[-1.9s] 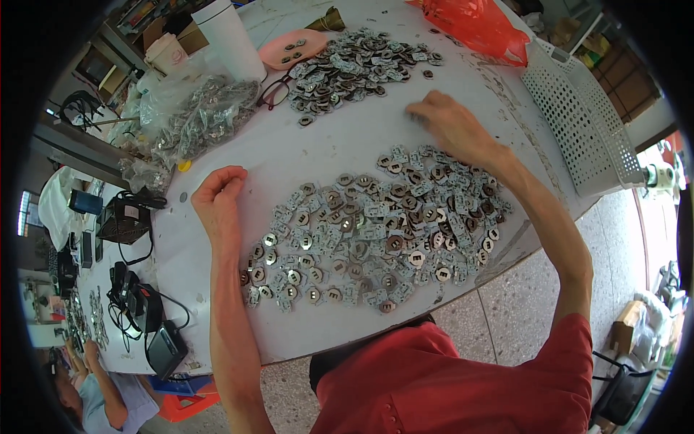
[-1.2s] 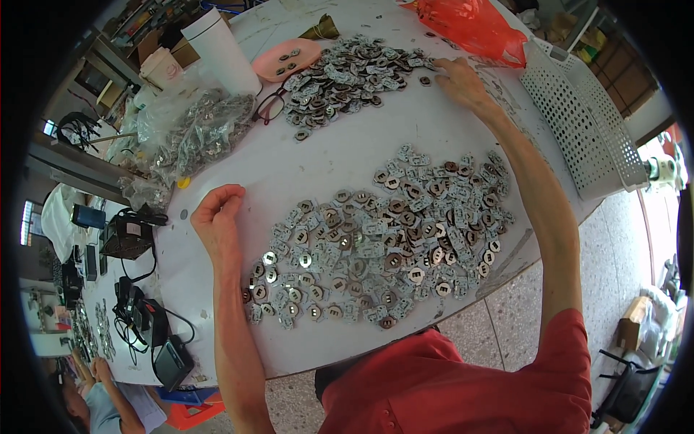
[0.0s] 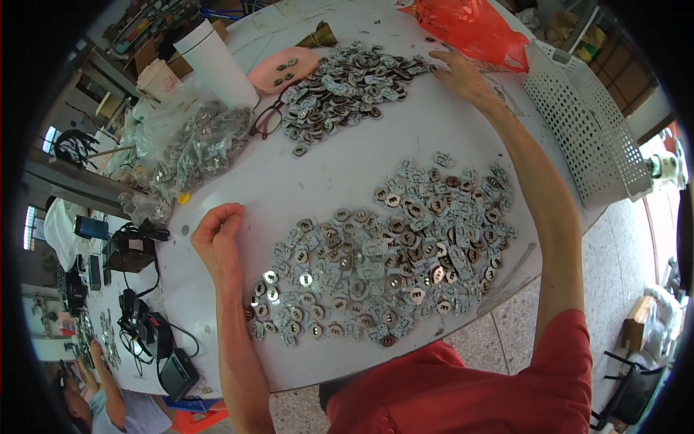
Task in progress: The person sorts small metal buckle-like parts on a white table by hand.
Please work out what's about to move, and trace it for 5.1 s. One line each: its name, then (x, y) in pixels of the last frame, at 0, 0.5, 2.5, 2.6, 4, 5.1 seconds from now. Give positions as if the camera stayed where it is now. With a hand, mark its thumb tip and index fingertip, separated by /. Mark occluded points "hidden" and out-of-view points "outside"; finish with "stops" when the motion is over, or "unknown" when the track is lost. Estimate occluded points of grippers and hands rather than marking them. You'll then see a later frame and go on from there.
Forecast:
right hand: (436, 73)/(433, 57) (432, 81)/(425, 69) (434, 93)/(427, 83) (431, 94)/(425, 83) (402, 93)/(396, 78) (395, 93)/(385, 80)

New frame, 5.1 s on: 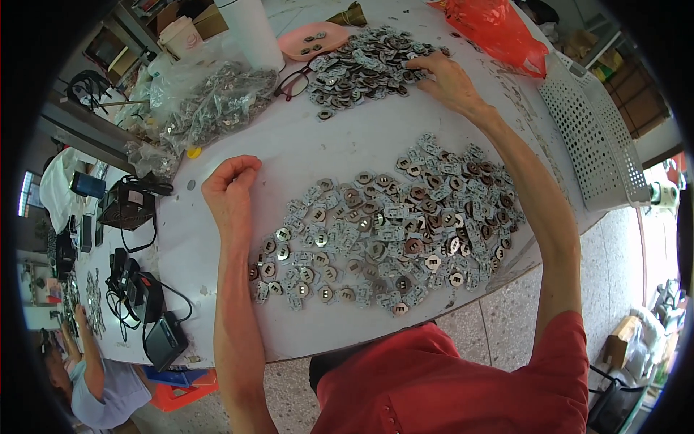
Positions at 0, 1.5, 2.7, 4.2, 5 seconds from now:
right hand: (422, 77)/(413, 64) (426, 81)/(424, 71) (450, 162)/(440, 156) (425, 103)/(422, 91) (412, 88)/(412, 73)

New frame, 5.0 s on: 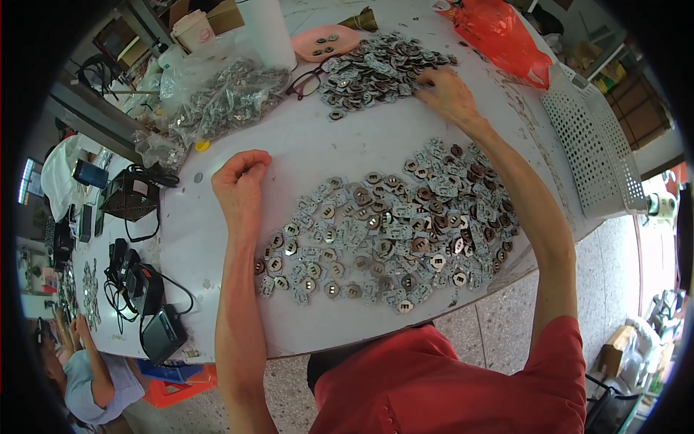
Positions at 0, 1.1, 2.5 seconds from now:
small metal buckle: hidden (431, 82) (440, 96)
right hand: (421, 94)/(421, 79) (425, 114)/(425, 108) (432, 102)/(433, 92)

